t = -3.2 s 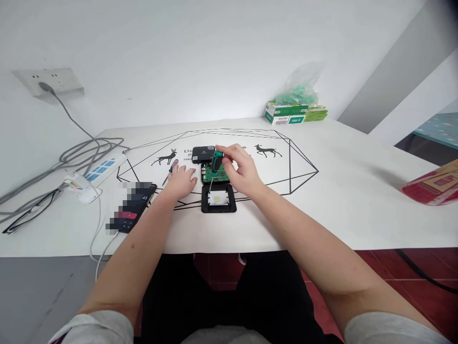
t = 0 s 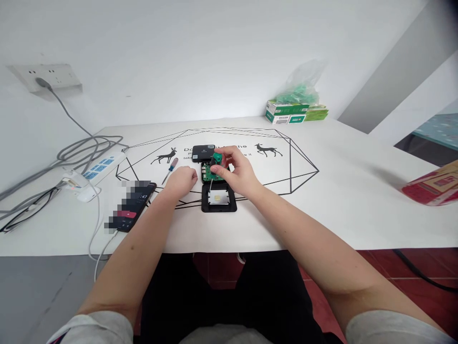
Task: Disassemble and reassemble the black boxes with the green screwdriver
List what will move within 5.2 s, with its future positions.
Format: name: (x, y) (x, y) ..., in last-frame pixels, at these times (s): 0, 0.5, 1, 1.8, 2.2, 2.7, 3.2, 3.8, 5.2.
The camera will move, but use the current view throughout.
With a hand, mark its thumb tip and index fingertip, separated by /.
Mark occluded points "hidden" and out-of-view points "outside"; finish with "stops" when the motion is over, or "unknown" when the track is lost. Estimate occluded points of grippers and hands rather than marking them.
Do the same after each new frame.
green and black screwdriver: (215, 162) (215, 161) (214, 163) (215, 164) (221, 159) (226, 155) (214, 168) stops
left hand: (194, 178)/(195, 183) (203, 177)/(204, 180) (205, 177)/(207, 181) (205, 182)/(207, 186) (205, 184)/(207, 187) (207, 186)/(208, 189) (207, 199)/(210, 203) (207, 203)/(211, 205) (183, 177)/(188, 172)
right hand: (211, 167)/(212, 153) (214, 170)/(214, 149) (208, 170)/(211, 152) (214, 167)/(216, 155) (216, 162)/(224, 149) (221, 156)/(230, 143) (213, 171)/(213, 154) (211, 175)/(209, 158) (221, 165)/(212, 159)

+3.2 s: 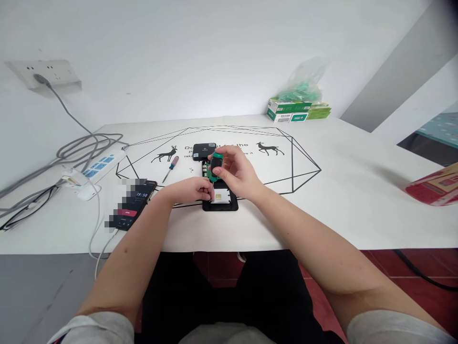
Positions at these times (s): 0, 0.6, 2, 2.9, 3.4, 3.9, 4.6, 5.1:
left hand: (208, 198)/(211, 202) (207, 202)/(211, 204) (184, 175)/(189, 170) (189, 174)/(194, 171) (190, 174)/(195, 173) (190, 174)/(196, 173) (191, 174)/(197, 174) (191, 173)/(195, 177)
right hand: (215, 169)/(214, 152) (212, 173)/(210, 156) (222, 163)/(213, 157) (221, 167)/(208, 154) (215, 168)/(209, 156) (218, 167)/(211, 158) (218, 167)/(207, 156) (213, 168)/(224, 160)

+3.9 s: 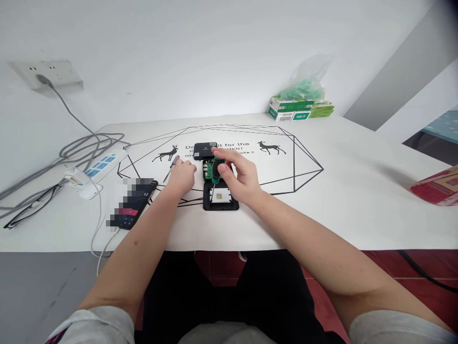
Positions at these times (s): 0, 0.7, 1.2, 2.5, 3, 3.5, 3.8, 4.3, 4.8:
green and black screwdriver: (218, 170) (213, 169) (222, 170) (217, 170) (216, 161) (239, 142) (234, 144) (229, 155) (229, 162)
left hand: (191, 173)/(197, 172) (192, 174)/(198, 174) (192, 172)/(196, 177) (195, 174)/(195, 177) (202, 167)/(205, 170) (211, 178)/(213, 181) (213, 180)/(213, 184) (222, 188)/(225, 194) (225, 191)/(229, 196)
right hand: (219, 166)/(212, 157) (219, 166)/(208, 156) (214, 168)/(225, 159) (202, 177)/(212, 158) (210, 168)/(213, 148) (232, 144)/(245, 123) (227, 150)/(235, 126) (227, 159)/(225, 140) (226, 170)/(225, 152)

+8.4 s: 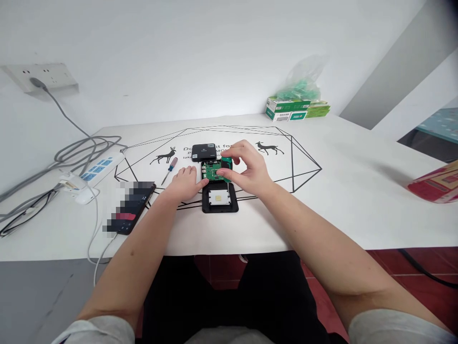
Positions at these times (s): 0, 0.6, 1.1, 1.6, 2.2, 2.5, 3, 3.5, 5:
green and black screwdriver: (226, 167) (232, 163) (231, 166) (231, 166) (237, 161) (237, 162) (238, 159) (260, 173) (267, 188)
black box cover with label and inner metal plate: (220, 198) (220, 198) (220, 198) (220, 198) (221, 198) (221, 198) (223, 198) (216, 174) (222, 170)
black box base with green circuit board: (215, 171) (215, 171) (215, 171) (215, 171) (215, 171) (215, 171) (215, 171) (215, 171) (221, 185)
left hand: (207, 179)/(196, 169) (206, 179)/(197, 170) (206, 179)/(196, 170) (206, 179)/(196, 170) (227, 205)/(227, 190) (227, 207)/(223, 197) (228, 206)/(221, 200) (218, 166)/(215, 169) (217, 194)/(212, 166)
right hand: (217, 172)/(220, 159) (223, 161)/(235, 156) (224, 162)/(229, 156) (226, 159)/(229, 156) (225, 157)/(239, 154) (224, 159)/(235, 155) (217, 159)/(235, 152) (248, 162)/(257, 163) (234, 185)/(221, 164)

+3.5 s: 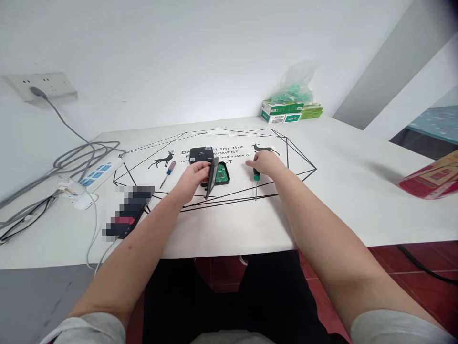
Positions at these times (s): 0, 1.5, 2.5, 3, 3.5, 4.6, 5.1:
green and black screwdriver: (256, 175) (260, 189) (260, 189) (260, 189) (260, 189) (260, 189) (262, 179)
black box base with green circuit board: (220, 174) (218, 187) (219, 189) stops
left hand: (215, 169)/(212, 172) (215, 196)/(210, 169) (212, 188)/(207, 171) (214, 189)/(208, 173) (212, 190)/(208, 173) (195, 177)/(191, 168) (187, 172)/(190, 174)
right hand: (246, 164)/(254, 165) (232, 187)/(219, 167) (229, 194)/(216, 167) (229, 194)/(218, 165) (230, 193)/(218, 165) (231, 177)/(231, 163) (251, 173)/(258, 171)

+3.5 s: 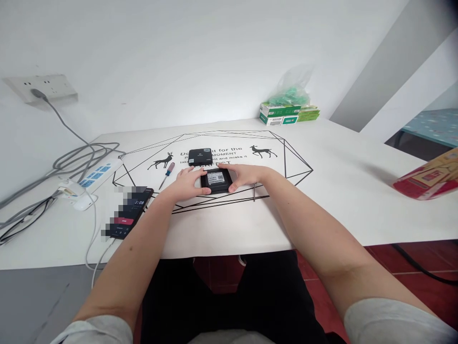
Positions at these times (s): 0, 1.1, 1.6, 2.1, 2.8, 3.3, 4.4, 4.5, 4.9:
green and black screwdriver: (254, 190) (254, 190) (259, 180) (254, 168) stops
left hand: (211, 191)/(206, 174) (194, 178)/(190, 169) (186, 173)/(189, 176) (186, 173)/(188, 177) (182, 175)/(185, 178) (188, 178)/(190, 182) (202, 169)/(205, 173) (203, 170)/(206, 173) (191, 170)/(194, 174)
right hand: (228, 194)/(217, 166) (229, 178)/(230, 164) (249, 174)/(256, 172) (236, 169)/(241, 162) (250, 169)/(251, 165) (229, 171)/(224, 168) stops

